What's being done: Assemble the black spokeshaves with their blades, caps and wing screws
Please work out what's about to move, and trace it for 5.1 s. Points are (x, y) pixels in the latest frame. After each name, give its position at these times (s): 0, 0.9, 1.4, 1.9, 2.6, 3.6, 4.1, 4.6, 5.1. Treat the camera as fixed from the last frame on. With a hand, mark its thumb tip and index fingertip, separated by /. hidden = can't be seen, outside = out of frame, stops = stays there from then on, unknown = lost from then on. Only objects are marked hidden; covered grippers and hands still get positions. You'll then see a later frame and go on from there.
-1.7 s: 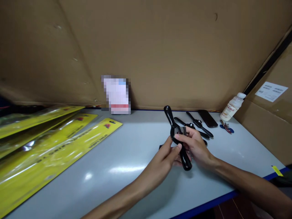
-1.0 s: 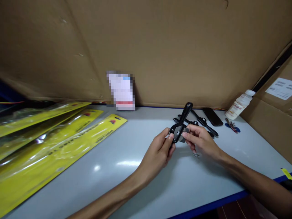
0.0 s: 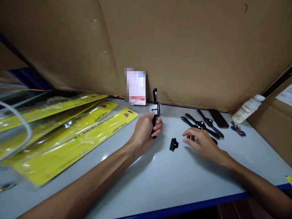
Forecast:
black spokeshave body: (156, 111) (180, 132) (186, 145) (187, 146) (187, 147) (187, 146) (187, 150) stops
slotted steel blade: (154, 109) (178, 130) (185, 142) (187, 144) hidden hidden hidden hidden hidden
black spokeshave cap: (174, 144) (200, 122) (200, 130) (194, 137) (188, 144) (188, 143) (188, 147) stops
silver wing screw: (202, 153) (202, 153) (202, 153) (202, 153) (202, 153) (199, 156) (186, 143) stops
left hand: (156, 114)/(157, 115) (179, 132)/(176, 139) (186, 143)/(180, 150) (188, 142)/(181, 150) (188, 144)/(180, 152) (185, 145)/(180, 151) (186, 146)/(180, 154) (188, 149)/(181, 155) (187, 147)/(187, 153)
right hand: (184, 137)/(184, 139) (199, 131)/(198, 128) (200, 130)/(197, 132) (193, 135)/(193, 137) (198, 133)/(196, 136) (202, 155)/(199, 161) (191, 142)/(186, 144) (192, 145)/(184, 147) (190, 145)/(187, 147)

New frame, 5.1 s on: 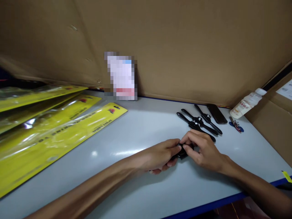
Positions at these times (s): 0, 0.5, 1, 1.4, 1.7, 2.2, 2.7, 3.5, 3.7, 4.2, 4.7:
left hand: (183, 147)/(184, 153) (182, 147)/(186, 145) (181, 148)/(186, 147) (181, 147)/(185, 148) (180, 148)/(186, 149) (180, 151)/(183, 152) (183, 152)/(185, 154) (182, 151)/(186, 148) (184, 151)/(187, 152) stops
right hand: (186, 145)/(183, 148) (188, 141)/(183, 138) (183, 149)/(182, 146) (185, 146)/(183, 147) (186, 147)/(181, 145) (185, 140)/(182, 143) (185, 151)/(182, 147) (185, 145)/(187, 151) (183, 152)/(183, 155) (184, 150)/(181, 151) (184, 151)/(185, 157)

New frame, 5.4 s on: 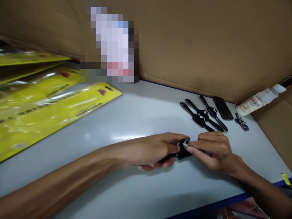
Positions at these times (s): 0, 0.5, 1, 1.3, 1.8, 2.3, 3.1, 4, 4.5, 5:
black spokeshave body: (183, 150) (184, 151) (181, 156) (181, 146) (162, 106) (175, 103) (178, 101) stops
black spokeshave body: (212, 112) (212, 112) (212, 112) (212, 112) (212, 112) (208, 118) (193, 137) (198, 125) (188, 130) (189, 130)
silver wing screw: (185, 145) (185, 145) (181, 148) (181, 141) (161, 102) (173, 99) (177, 98) stops
silver wing screw: (214, 110) (214, 110) (214, 110) (214, 110) (214, 110) (209, 116) (191, 133) (190, 129) (190, 127) (188, 127)
left hand: (186, 149)/(192, 146) (185, 148)/(192, 147) (185, 152)/(191, 151) (181, 144)/(182, 137) (167, 115)/(165, 111) (167, 108)/(167, 86) (185, 135)/(175, 144) (181, 139)/(180, 137) (182, 130)/(177, 141) (184, 130)/(177, 141)
right hand: (190, 148)/(190, 154) (188, 149)/(184, 142) (184, 148)/(188, 152) (208, 121)/(209, 127) (216, 121)/(219, 121) unknown

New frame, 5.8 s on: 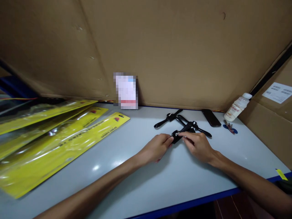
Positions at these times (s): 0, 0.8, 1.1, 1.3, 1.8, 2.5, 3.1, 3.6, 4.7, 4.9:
black spokeshave body: (177, 136) (176, 137) (176, 136) (176, 136) (177, 136) (176, 135) (175, 133) (175, 133) (149, 117) (148, 117)
black spokeshave cap: hidden hidden hidden hidden hidden hidden (175, 140) hidden (189, 147) (189, 147)
silver wing screw: (177, 134) (176, 133) (177, 134) (177, 135) (177, 135) (176, 138) (179, 142) (179, 142) (183, 143) (183, 143)
left hand: (174, 138)/(170, 147) (175, 138)/(171, 147) (174, 138)/(170, 147) (174, 138)/(170, 147) (174, 138)/(170, 147) (173, 139)/(171, 146) (171, 132)/(168, 145) (169, 135)/(166, 145) (147, 120)/(143, 125) (146, 121)/(142, 125)
right hand: (184, 139)/(176, 135) (185, 138)/(175, 133) (185, 139)/(175, 134) (185, 140)/(174, 137) (185, 138)/(177, 133) (180, 140)/(174, 138) (181, 143)/(178, 147) (181, 142)/(178, 146) (195, 121)/(198, 132) (204, 121)/(204, 122)

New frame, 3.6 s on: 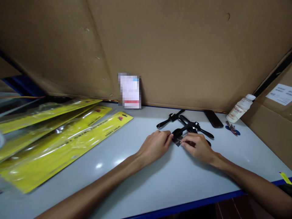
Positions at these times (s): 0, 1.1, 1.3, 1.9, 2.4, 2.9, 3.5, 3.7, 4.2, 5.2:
black spokeshave body: (172, 117) (172, 117) (172, 117) (172, 117) (167, 126) (169, 126) (183, 135) (184, 135) (184, 136) (183, 137)
black spokeshave body: (178, 133) (152, 117) stops
silver wing screw: (172, 115) (172, 115) (172, 115) (172, 115) (165, 123) (169, 123) (188, 133) (189, 132) (190, 133) (187, 134)
left hand: (172, 135)/(169, 145) (149, 120)/(146, 125) (149, 120)/(145, 125) (166, 130)/(168, 129) (162, 131)/(157, 132) (166, 131)/(164, 136) (177, 141)/(175, 144) (179, 142)/(177, 145) (179, 143)/(178, 146) (181, 142)/(176, 149)
right hand: (183, 143)/(180, 147) (198, 122)/(200, 133) (206, 122)/(206, 123) (184, 140)/(182, 134) (187, 134)/(183, 137) (188, 133)/(192, 141) (185, 134)/(192, 142) (186, 134)/(192, 142) (186, 135)/(192, 142) (189, 134)/(189, 137)

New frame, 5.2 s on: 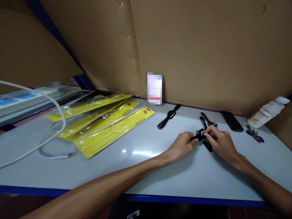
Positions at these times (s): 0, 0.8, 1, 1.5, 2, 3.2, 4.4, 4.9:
right hand: (205, 133)/(206, 136) (205, 135)/(200, 132) (206, 135)/(199, 131) (207, 137)/(198, 135) (207, 135)/(200, 129) (208, 136)/(197, 134) (203, 130)/(206, 133) (204, 136)/(202, 136)

